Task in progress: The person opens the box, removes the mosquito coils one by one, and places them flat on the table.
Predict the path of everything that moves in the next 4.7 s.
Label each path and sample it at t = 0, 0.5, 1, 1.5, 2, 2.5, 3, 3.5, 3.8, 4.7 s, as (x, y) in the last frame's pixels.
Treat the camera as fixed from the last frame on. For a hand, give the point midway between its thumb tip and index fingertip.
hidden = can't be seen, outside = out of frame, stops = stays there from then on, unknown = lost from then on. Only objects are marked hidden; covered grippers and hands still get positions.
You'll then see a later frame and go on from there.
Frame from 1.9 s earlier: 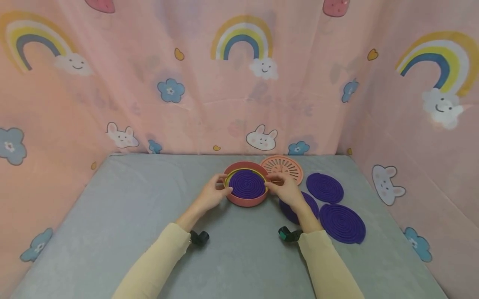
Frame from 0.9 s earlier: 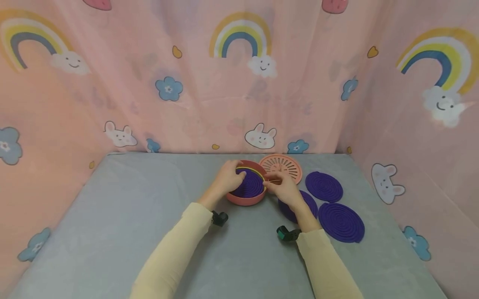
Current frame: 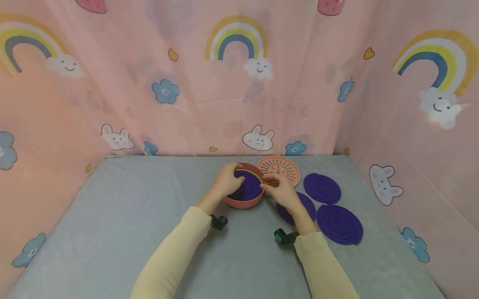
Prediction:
purple spiral mosquito coil: (245, 185) (244, 184) (244, 182) (236, 177) (211, 182) (178, 180) (154, 186) (146, 191) stops
left hand: (251, 172) (251, 173) (249, 172) (239, 167) (217, 171) (181, 170) (156, 177) (146, 184) (142, 183) (177, 176)

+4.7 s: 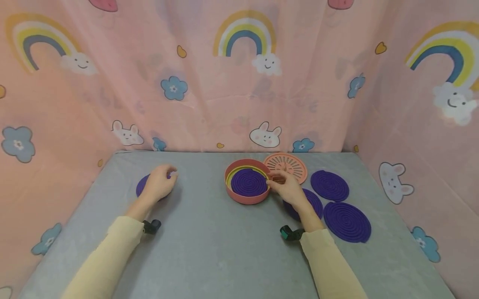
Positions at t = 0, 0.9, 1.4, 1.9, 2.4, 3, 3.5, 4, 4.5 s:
purple spiral mosquito coil: (249, 183) (249, 183) (249, 183) (250, 184) (251, 183) (250, 181) (250, 179) (239, 170) (223, 168)
left hand: (185, 172) (236, 170) (251, 166) (255, 169) (256, 171) (256, 169) (254, 169) (242, 159) (224, 159)

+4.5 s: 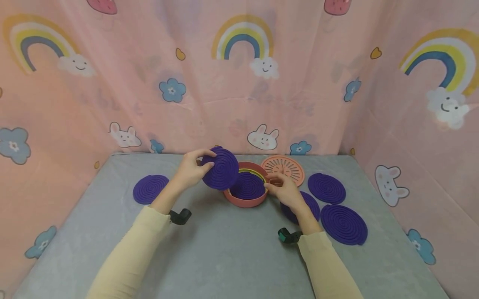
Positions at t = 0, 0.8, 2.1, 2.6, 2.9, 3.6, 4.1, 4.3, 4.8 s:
purple spiral mosquito coil: (220, 169) (194, 175) (194, 180) stops
left hand: (222, 160) (195, 167) (200, 169) (224, 164) (234, 164) (250, 167) stops

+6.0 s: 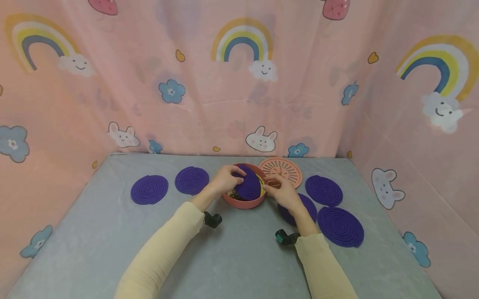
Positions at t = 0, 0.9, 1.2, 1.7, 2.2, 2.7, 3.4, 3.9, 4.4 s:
purple spiral mosquito coil: (245, 183) (221, 177) (205, 181) (184, 194) (176, 207) (174, 211) stops
left hand: (251, 178) (224, 172) (208, 177) (188, 189) (180, 201) (172, 201) (187, 189) (219, 192) (220, 194)
right hand: (270, 181) (269, 182) (269, 182) (269, 182) (269, 182) (271, 181) (278, 187) (276, 195) (274, 196)

